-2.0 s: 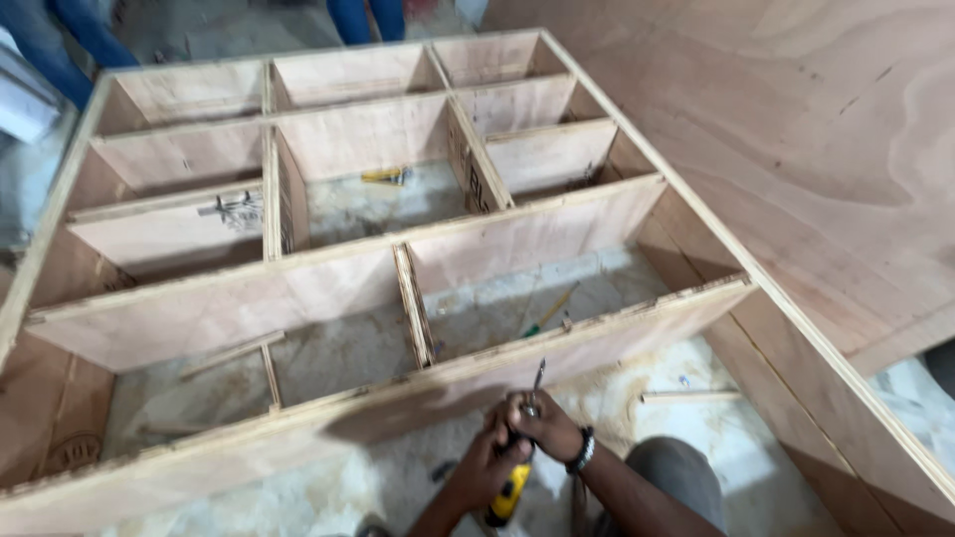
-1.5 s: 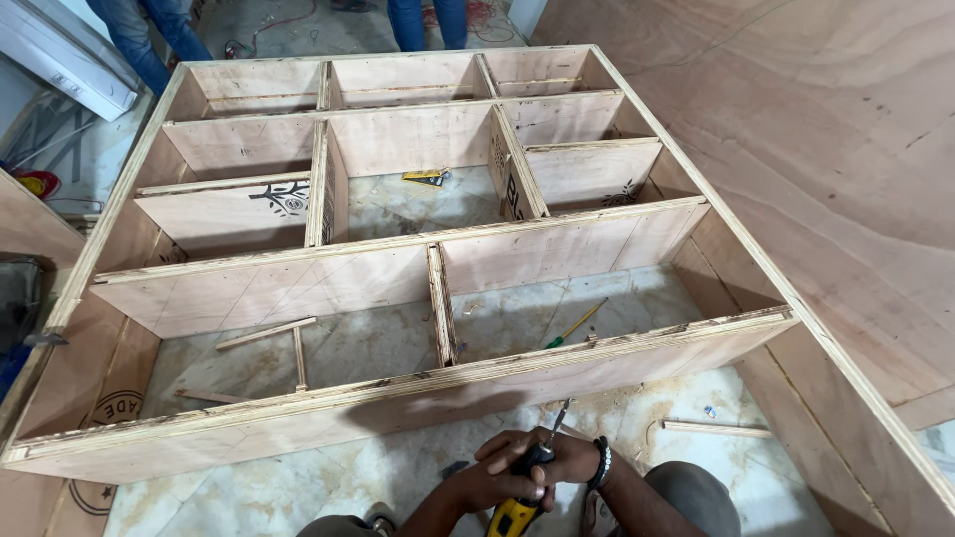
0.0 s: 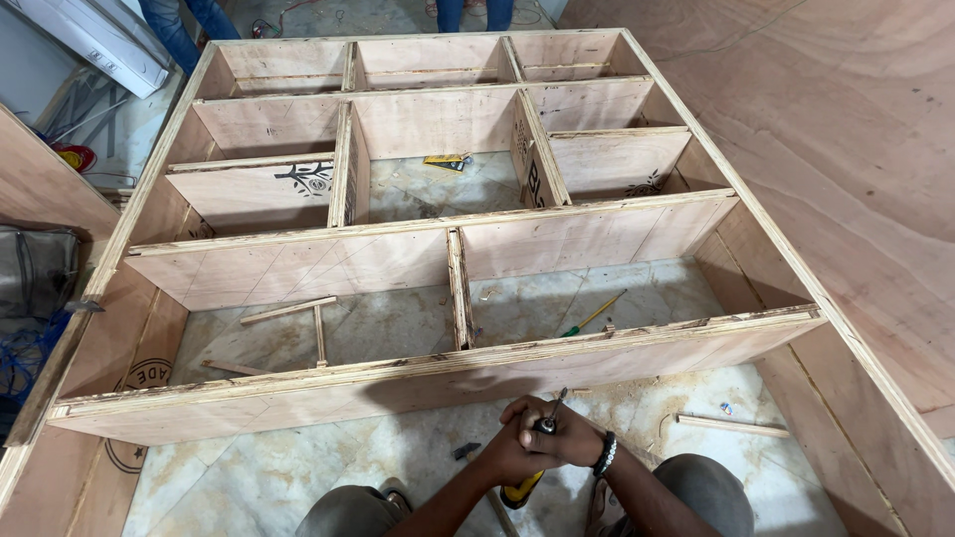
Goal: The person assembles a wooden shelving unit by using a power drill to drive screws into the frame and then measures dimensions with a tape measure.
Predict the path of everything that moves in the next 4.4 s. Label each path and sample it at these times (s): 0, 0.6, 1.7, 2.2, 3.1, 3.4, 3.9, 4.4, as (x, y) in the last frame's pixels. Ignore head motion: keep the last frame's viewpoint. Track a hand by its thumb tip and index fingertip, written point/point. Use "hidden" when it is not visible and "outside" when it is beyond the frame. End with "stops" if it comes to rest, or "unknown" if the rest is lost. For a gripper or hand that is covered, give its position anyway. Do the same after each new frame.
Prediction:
right hand: (523, 442)/(529, 441) (526, 414)/(534, 428) (518, 434)/(527, 434) (517, 429)/(527, 431) stops

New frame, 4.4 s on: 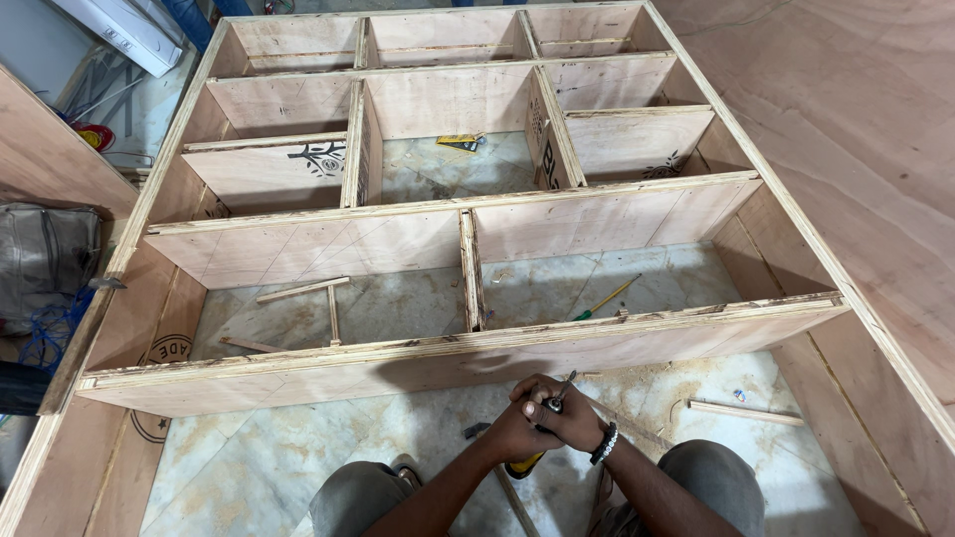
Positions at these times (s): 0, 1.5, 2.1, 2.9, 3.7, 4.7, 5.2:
yellow and black cordless drill: (534, 440) (525, 432) (523, 435) (521, 435) (523, 437) (522, 413) (531, 415)
left hand: (564, 441)/(560, 416) (545, 410)/(543, 392) (544, 411)/(540, 400) (551, 425)/(542, 406) (550, 437)/(540, 423) (553, 418)/(544, 398) (554, 422)/(544, 403)
right hand: (527, 409)/(533, 416) (522, 398)/(517, 382) (517, 400)/(531, 380) (522, 407)/(534, 390) (526, 411)/(535, 399) (513, 401)/(521, 382) (520, 392)/(509, 379)

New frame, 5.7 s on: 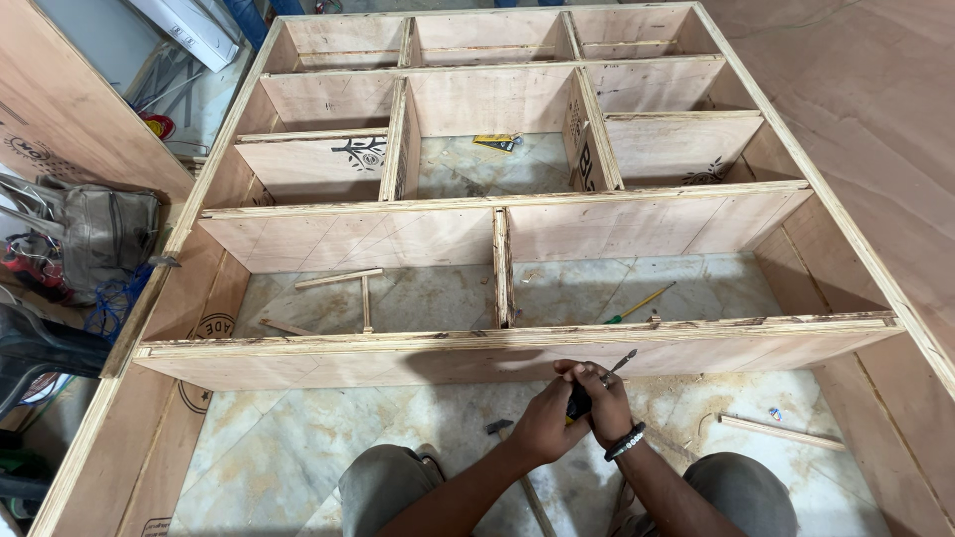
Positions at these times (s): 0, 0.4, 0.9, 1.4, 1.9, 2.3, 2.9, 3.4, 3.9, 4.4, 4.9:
left hand: (592, 420)/(580, 379) (589, 428)/(588, 392) (595, 431)/(584, 387) (588, 419)/(584, 386) (591, 424)/(582, 409) (586, 436)/(582, 401) (583, 431)/(574, 408) (580, 413)/(573, 399) (583, 433)/(581, 401) (584, 435)/(581, 400) (577, 411)/(566, 399)
right hand: (581, 368)/(567, 378) (556, 392)/(554, 392) (587, 367)/(571, 367) (572, 375)/(560, 377) (559, 384)/(553, 386) (549, 404)/(540, 398) (544, 403)/(549, 399) (548, 399)/(559, 396) (556, 411)/(550, 396) (558, 415)/(549, 401) (542, 396)/(571, 382)

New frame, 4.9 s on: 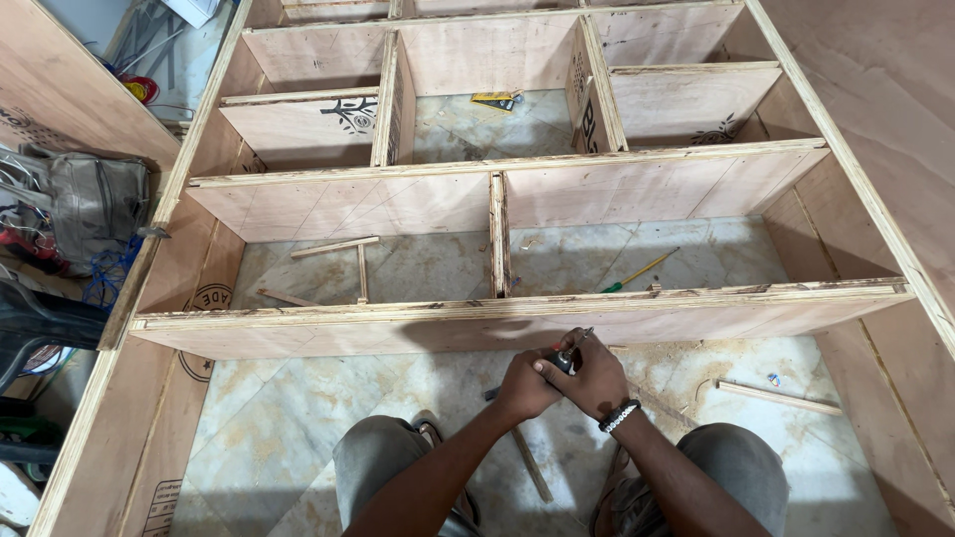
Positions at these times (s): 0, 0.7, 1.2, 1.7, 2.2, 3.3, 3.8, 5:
yellow and black cordless drill: (561, 365) (556, 367) (538, 391) (548, 363) (563, 370) (576, 385) (566, 394) (544, 478)
left hand: (570, 383)/(560, 370) (563, 387)/(553, 375) (564, 392)/(563, 372) (559, 368)/(555, 359) (570, 382)/(565, 365) (578, 406)/(568, 374) (562, 394)/(547, 350) (569, 414)/(560, 421)
right hand: (535, 369)/(565, 354) (540, 378)/(557, 355) (540, 379)/(542, 353) (527, 362)/(541, 334) (546, 359)/(537, 341) (572, 360)/(560, 358) (552, 377)/(550, 369) (550, 450)/(507, 458)

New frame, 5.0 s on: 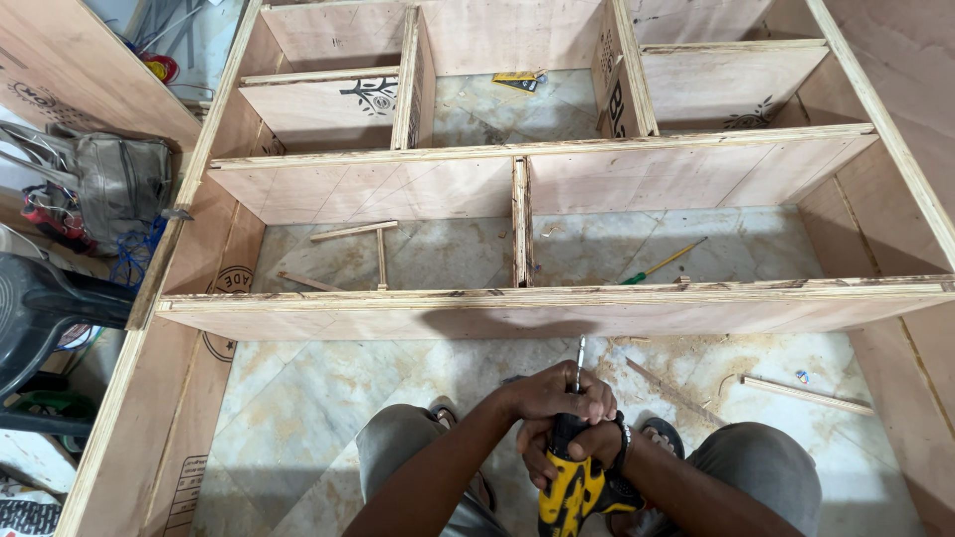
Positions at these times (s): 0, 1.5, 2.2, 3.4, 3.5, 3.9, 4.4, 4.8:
yellow and black cordless drill: (571, 477) (577, 444) (570, 475) (613, 477) (609, 475) (585, 450) (578, 442) (594, 468)
left hand: (598, 413)/(588, 419) (600, 371)/(578, 392) (596, 375)/(563, 413) (587, 421)/(587, 434) (592, 407)/(585, 429) (591, 369)/(578, 387) (592, 355)/(576, 376) (597, 414)/(591, 406)
right hand: (579, 450)/(533, 456) (551, 413)/(544, 404) (562, 451)/(533, 438) (600, 447)/(553, 453) (592, 448)/(555, 452) (555, 408)/(549, 410) (553, 395)/(549, 391) (581, 423)/(557, 429)

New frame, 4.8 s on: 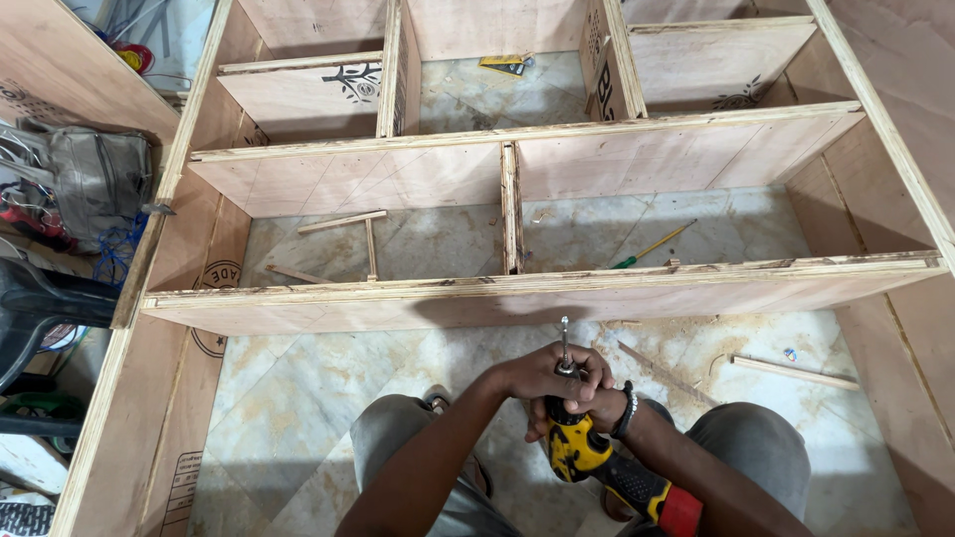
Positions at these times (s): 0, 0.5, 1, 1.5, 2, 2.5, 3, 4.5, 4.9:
yellow and black cordless drill: (585, 452) (587, 465) (574, 454) (572, 443) (576, 453) (567, 444) (564, 440) (564, 432) (560, 451)
left hand: (587, 399)/(581, 391) (584, 407)/(581, 404) (595, 384)/(590, 393) (594, 383)/(581, 381) (592, 396)/(582, 400) (587, 372)/(573, 382) (594, 370)/(576, 382) (583, 369)/(579, 366) (589, 385)/(581, 389)
right hand: (571, 408)/(548, 414) (569, 413)/(541, 419) (561, 406)/(546, 415) (551, 403)/(541, 381) (551, 419)/(536, 418) (546, 407)/(540, 399) (548, 404)/(545, 390) (552, 385)/(545, 366) (561, 410)/(545, 413)

